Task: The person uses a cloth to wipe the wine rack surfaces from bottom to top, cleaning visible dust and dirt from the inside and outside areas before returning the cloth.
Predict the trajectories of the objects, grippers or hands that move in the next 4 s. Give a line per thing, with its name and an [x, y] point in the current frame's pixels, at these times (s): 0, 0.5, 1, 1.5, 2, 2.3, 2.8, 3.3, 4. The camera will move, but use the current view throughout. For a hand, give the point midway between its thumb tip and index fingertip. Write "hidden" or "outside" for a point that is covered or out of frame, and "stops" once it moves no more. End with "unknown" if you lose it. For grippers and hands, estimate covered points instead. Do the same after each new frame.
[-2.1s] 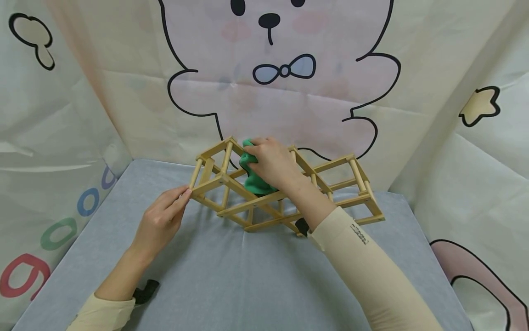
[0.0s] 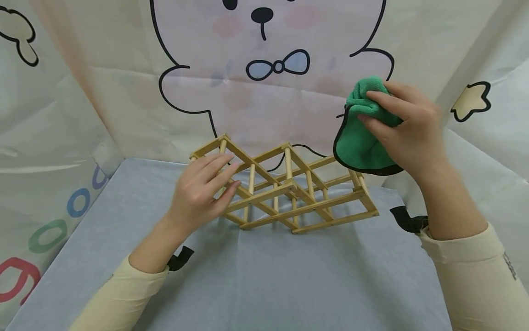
wooden lattice wine rack: [275, 188] [275, 188] [275, 188] [275, 188] [275, 188] [276, 190] [274, 191] [271, 193] [268, 198]
green cloth with black trim: [367, 130] [400, 156] [409, 187] [409, 210] [409, 223] [409, 226] [409, 227] [407, 232] [399, 239]
left hand: [243, 173] [276, 180] [295, 183] [303, 184] [303, 184] [300, 186] [292, 180] [282, 180] [265, 179]
right hand: [369, 106] [407, 132] [415, 165] [414, 187] [415, 200] [415, 204] [416, 205] [415, 210] [403, 220]

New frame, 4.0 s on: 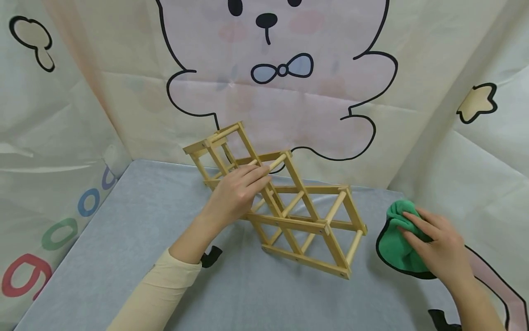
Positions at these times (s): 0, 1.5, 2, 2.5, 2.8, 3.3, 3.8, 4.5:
green cloth with black trim: [404, 241] [365, 281] [366, 278] [374, 265] [379, 263] [374, 236] [368, 222] [350, 238]
right hand: [408, 222] [367, 278] [366, 273] [380, 253] [379, 244] [370, 215] [363, 201] [345, 229]

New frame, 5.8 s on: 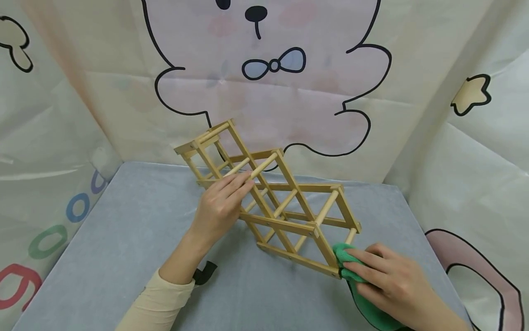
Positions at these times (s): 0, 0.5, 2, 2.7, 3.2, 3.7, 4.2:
green cloth with black trim: [366, 287] [375, 266] [396, 239] [399, 234] [396, 232] [384, 234] hidden
left hand: [253, 186] [253, 186] [267, 188] [280, 194] [282, 193] [285, 194] unknown
right hand: [354, 274] [368, 252] [394, 219] [400, 211] [394, 210] [382, 212] unknown

